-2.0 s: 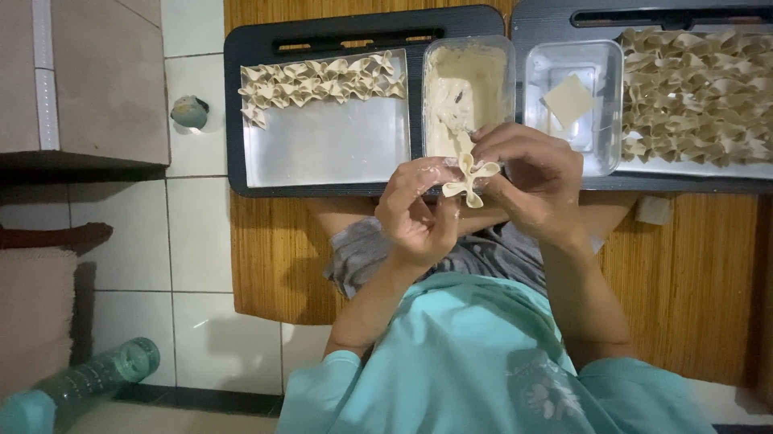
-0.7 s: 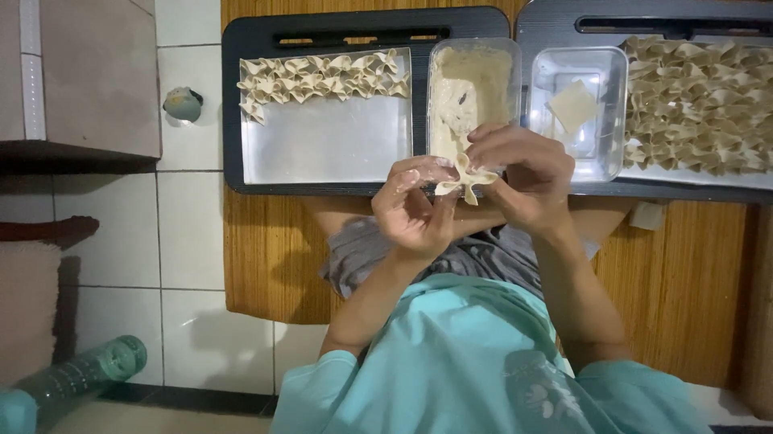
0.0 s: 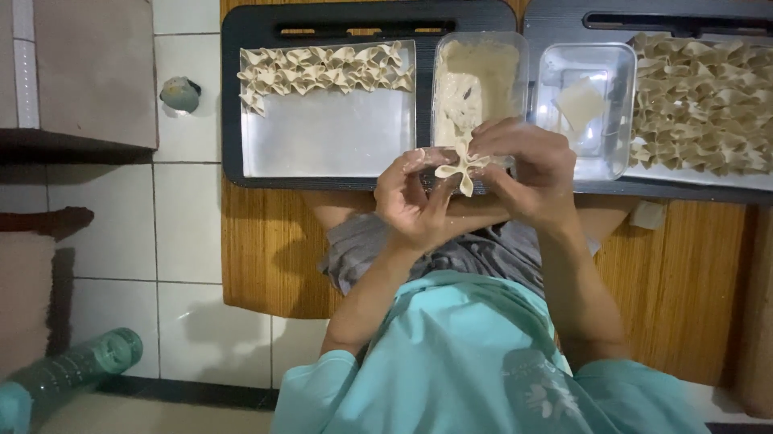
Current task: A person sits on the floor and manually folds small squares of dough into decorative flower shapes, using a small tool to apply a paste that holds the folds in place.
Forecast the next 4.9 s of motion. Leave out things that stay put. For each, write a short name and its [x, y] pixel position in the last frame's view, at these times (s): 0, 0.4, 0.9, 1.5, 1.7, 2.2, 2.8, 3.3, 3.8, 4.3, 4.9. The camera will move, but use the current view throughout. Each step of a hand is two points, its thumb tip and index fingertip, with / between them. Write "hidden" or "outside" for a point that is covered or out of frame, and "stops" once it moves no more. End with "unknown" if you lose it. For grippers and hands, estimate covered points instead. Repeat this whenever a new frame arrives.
folded dough flower: [464, 166] [440, 179] [344, 155] [272, 119] [261, 113] [253, 107] stops
small piece of dough wrapper: [580, 104] [580, 104] [580, 104] [580, 104] [580, 104] [580, 104] [580, 104] [580, 104] [580, 104] [562, 106] [583, 98]
left hand: [458, 171]/[421, 153] [422, 180]/[383, 165] [311, 161]/[275, 167] [251, 159]/[213, 143] [247, 158]/[204, 141] [252, 144]/[212, 127] [263, 136]/[219, 117] [261, 133]/[217, 111] [268, 133]/[227, 109] [285, 146]/[256, 119] [357, 152]/[340, 126]
right hand: [473, 168]/[475, 155] [435, 177]/[437, 170] [325, 174]/[327, 155] [252, 127]/[252, 114] [245, 118]/[244, 111] [241, 115]/[230, 105] [259, 131]/[248, 111] [345, 203]/[344, 192] [466, 181]/[465, 172] [551, 123]/[575, 102] [588, 112]/[612, 91]

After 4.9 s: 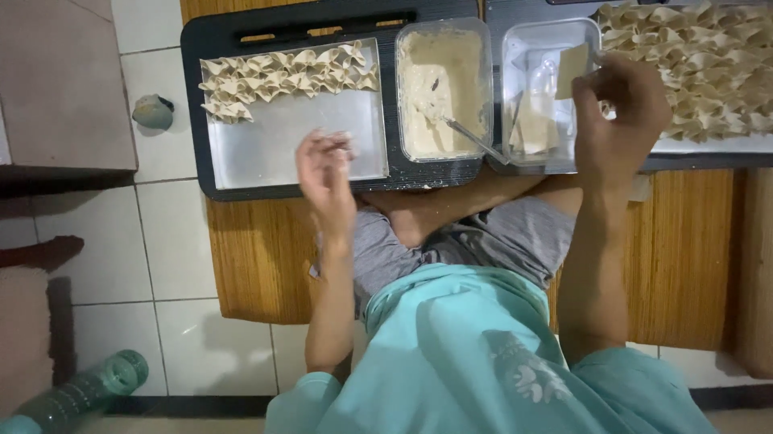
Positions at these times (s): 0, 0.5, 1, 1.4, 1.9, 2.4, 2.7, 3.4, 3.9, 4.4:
small piece of dough wrapper: [572, 71] [377, 158] [392, 151] [391, 149] [393, 147] [394, 146] [395, 146] [392, 143] [408, 125] [417, 118]
metal fork: [466, 133] [466, 133] [459, 120] [466, 87] [465, 72] [484, 93] [491, 85] [498, 81] [551, 70] [515, 110]
left hand: [345, 149]/[325, 124] [364, 153]/[371, 124] [383, 142]/[390, 117] [381, 141]/[388, 116] [386, 141]/[393, 117] [384, 137]/[393, 113] [387, 138]/[394, 114] [384, 136]/[390, 114] [381, 118]/[400, 91] [392, 117]/[414, 84]
right hand: [577, 85]/[600, 61] [463, 167]/[469, 140] [479, 133]/[479, 132] [474, 77]/[468, 87] [483, 65]/[475, 71] [521, 75]/[501, 88] [521, 71]/[502, 85] [538, 71]/[521, 76] [623, 71]/[603, 82] [571, 111]/[555, 108]

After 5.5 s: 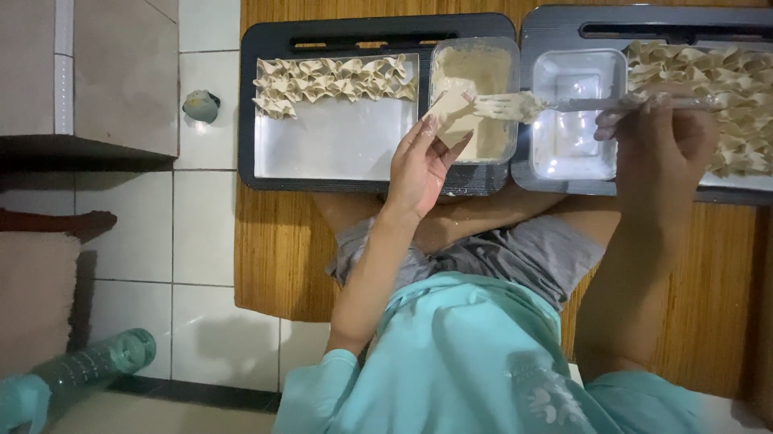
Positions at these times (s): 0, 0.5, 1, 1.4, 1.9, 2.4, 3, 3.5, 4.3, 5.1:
small piece of dough wrapper: [453, 118] [452, 120] [441, 119] [442, 116] [446, 120] [450, 123] [452, 127] [454, 120] [449, 124] [440, 133]
metal fork: [586, 105] [604, 96] [647, 75] [613, 81] [571, 111] [573, 110] [554, 117] [598, 106] [620, 97] [522, 159]
left hand: [429, 124]/[446, 108] [429, 132]/[441, 113] [419, 127]/[434, 110] [421, 126]/[436, 111] [426, 126]/[438, 100] [433, 128]/[442, 101] [440, 129]/[449, 102] [436, 130]/[448, 111] [421, 134]/[442, 112] [418, 146]/[419, 105]
right hand: [657, 100]/[643, 100] [696, 99]/[698, 99] [710, 101]/[720, 79] [696, 90]/[679, 104] [625, 115]/[607, 115] [625, 118]/[612, 115] [608, 108]/[591, 111] [665, 96]/[656, 95] [708, 98]/[696, 100] [568, 124]/[600, 104]

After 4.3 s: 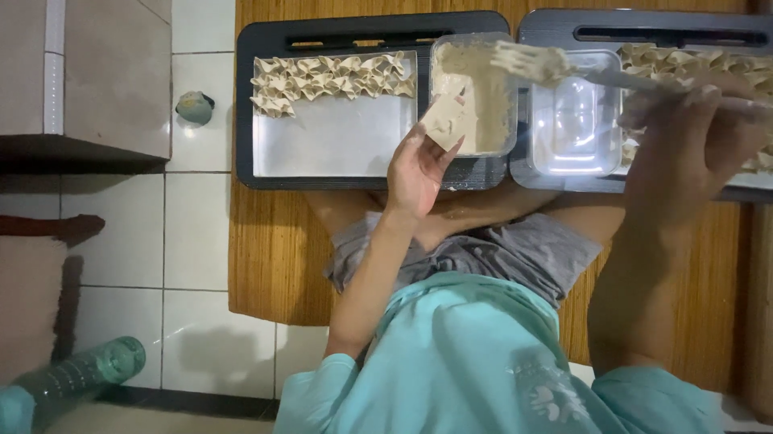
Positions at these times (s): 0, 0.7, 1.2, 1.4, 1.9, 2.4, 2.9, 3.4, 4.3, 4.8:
small piece of dough wrapper: [446, 123] [437, 131] [448, 132] [452, 131] [445, 125] [454, 134] [437, 132] [448, 137] [458, 136] [466, 138]
metal fork: [616, 80] [523, 144] [523, 144] [523, 144] [523, 144] [523, 144] [523, 144] hidden hidden hidden
left hand: [418, 132]/[438, 111] [416, 144]/[416, 104] [431, 145]/[425, 106] [435, 147]/[428, 106] [440, 167]/[425, 102] [459, 162]/[427, 115] [441, 156]/[410, 116] [453, 160]/[421, 118] [461, 154]/[424, 126] [470, 154]/[440, 125]
right hand: [694, 89]/[683, 91] [561, 120]/[591, 99] unknown

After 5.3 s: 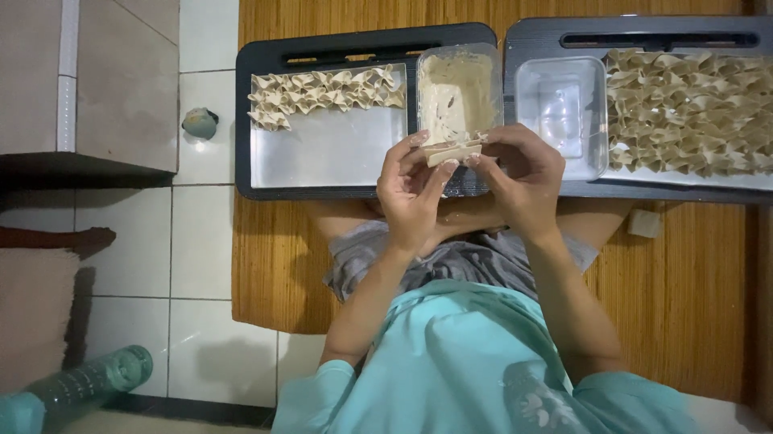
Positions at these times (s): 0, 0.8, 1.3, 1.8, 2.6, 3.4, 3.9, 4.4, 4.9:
small piece of dough wrapper: [453, 152] [452, 151] [455, 157] [466, 165] [461, 163] [441, 152] stops
left hand: [457, 166]/[426, 137] [453, 160]/[432, 142] [457, 163]/[438, 148] [466, 169]/[458, 166] [463, 184]/[457, 159] [436, 155]/[425, 142] [434, 158]/[423, 153] [434, 159]/[420, 158] [434, 161]/[419, 163]
right hand: [470, 156]/[480, 141] [483, 150]/[479, 152] [482, 162]/[487, 152] [476, 171]/[478, 164] [474, 163]/[471, 153] [464, 166]/[471, 163] [454, 160]/[459, 155] [461, 166]/[464, 153] [456, 179]/[459, 169]

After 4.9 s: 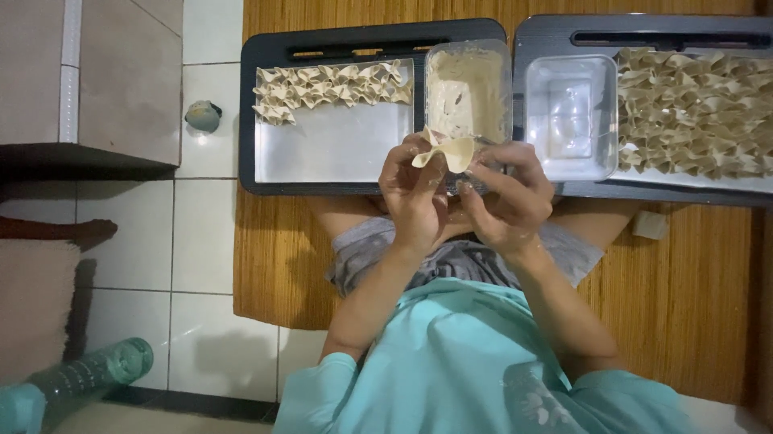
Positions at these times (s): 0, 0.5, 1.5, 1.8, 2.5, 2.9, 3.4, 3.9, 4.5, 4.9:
small piece of dough wrapper: [443, 151] [470, 167] [480, 196] [480, 203] [465, 166] [465, 180] [458, 173] [456, 161] [450, 185] [437, 164]
left hand: [441, 159]/[426, 161] [449, 183]/[456, 180] [467, 198]/[431, 183] [467, 206]/[427, 189] [458, 190]/[424, 176] [461, 184]/[427, 165] [451, 177]/[416, 160] [439, 183]/[408, 163] [443, 188]/[407, 175] [434, 180]/[395, 173]
right hand: [462, 178]/[466, 168] [477, 175]/[486, 159] [476, 204]/[486, 186] [479, 209]/[483, 193] [465, 189]/[477, 168] [469, 179]/[473, 174] [466, 175]/[473, 159] [459, 170]/[465, 160] [455, 184]/[458, 177] [443, 184]/[451, 162]

